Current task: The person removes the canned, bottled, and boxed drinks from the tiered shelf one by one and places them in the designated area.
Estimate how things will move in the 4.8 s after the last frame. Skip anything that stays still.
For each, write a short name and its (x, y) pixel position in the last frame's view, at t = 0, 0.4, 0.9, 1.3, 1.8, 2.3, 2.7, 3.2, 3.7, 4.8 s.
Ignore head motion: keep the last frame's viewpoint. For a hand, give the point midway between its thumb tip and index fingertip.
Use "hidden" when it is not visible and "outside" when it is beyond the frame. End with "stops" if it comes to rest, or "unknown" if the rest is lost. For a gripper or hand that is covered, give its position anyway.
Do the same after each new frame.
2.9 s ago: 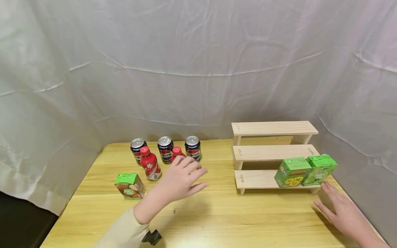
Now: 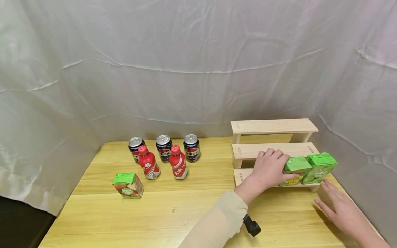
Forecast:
green drink carton with yellow flowers: (294, 172) (299, 171) (293, 172) (281, 174) (255, 175) (233, 177) (217, 178) (200, 184) (187, 191) (163, 187)
left hand: (294, 168) (297, 172) (291, 173) (280, 174) (255, 175) (234, 176) (218, 177) (201, 183) (188, 189) (163, 183)

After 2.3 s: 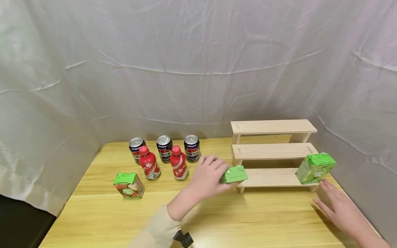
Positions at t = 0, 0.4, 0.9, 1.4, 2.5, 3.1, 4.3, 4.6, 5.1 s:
green drink carton with yellow flowers: (234, 176) (218, 177) (202, 183) (188, 190) (164, 186) stops
left hand: (234, 175) (219, 176) (202, 183) (188, 188) (164, 183) (161, 181) (161, 179) (163, 177) (174, 168)

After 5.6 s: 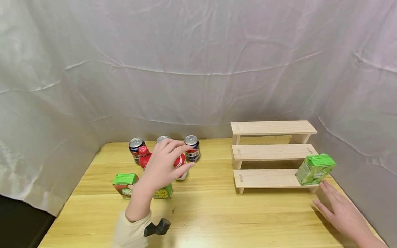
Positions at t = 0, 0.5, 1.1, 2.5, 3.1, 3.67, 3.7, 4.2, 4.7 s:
left hand: (195, 157) (224, 152) (254, 151) (305, 161) (316, 165) (319, 166) (319, 166) (316, 168) (310, 167)

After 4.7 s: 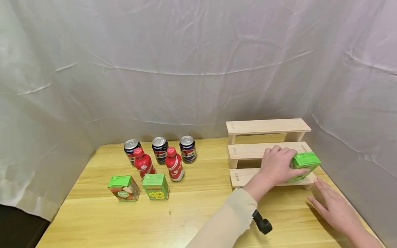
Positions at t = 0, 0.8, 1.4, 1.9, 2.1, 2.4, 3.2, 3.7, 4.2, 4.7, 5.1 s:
green juice carton with green fruit picture: (303, 166) (285, 169) (260, 170) (240, 172) (233, 173) (221, 175) (204, 184) (202, 187) (197, 186) (192, 186) (191, 185)
left hand: (304, 165) (284, 169) (261, 170) (242, 171) (235, 172) (222, 176) (205, 184) (202, 186) (197, 184) (191, 184) (191, 182)

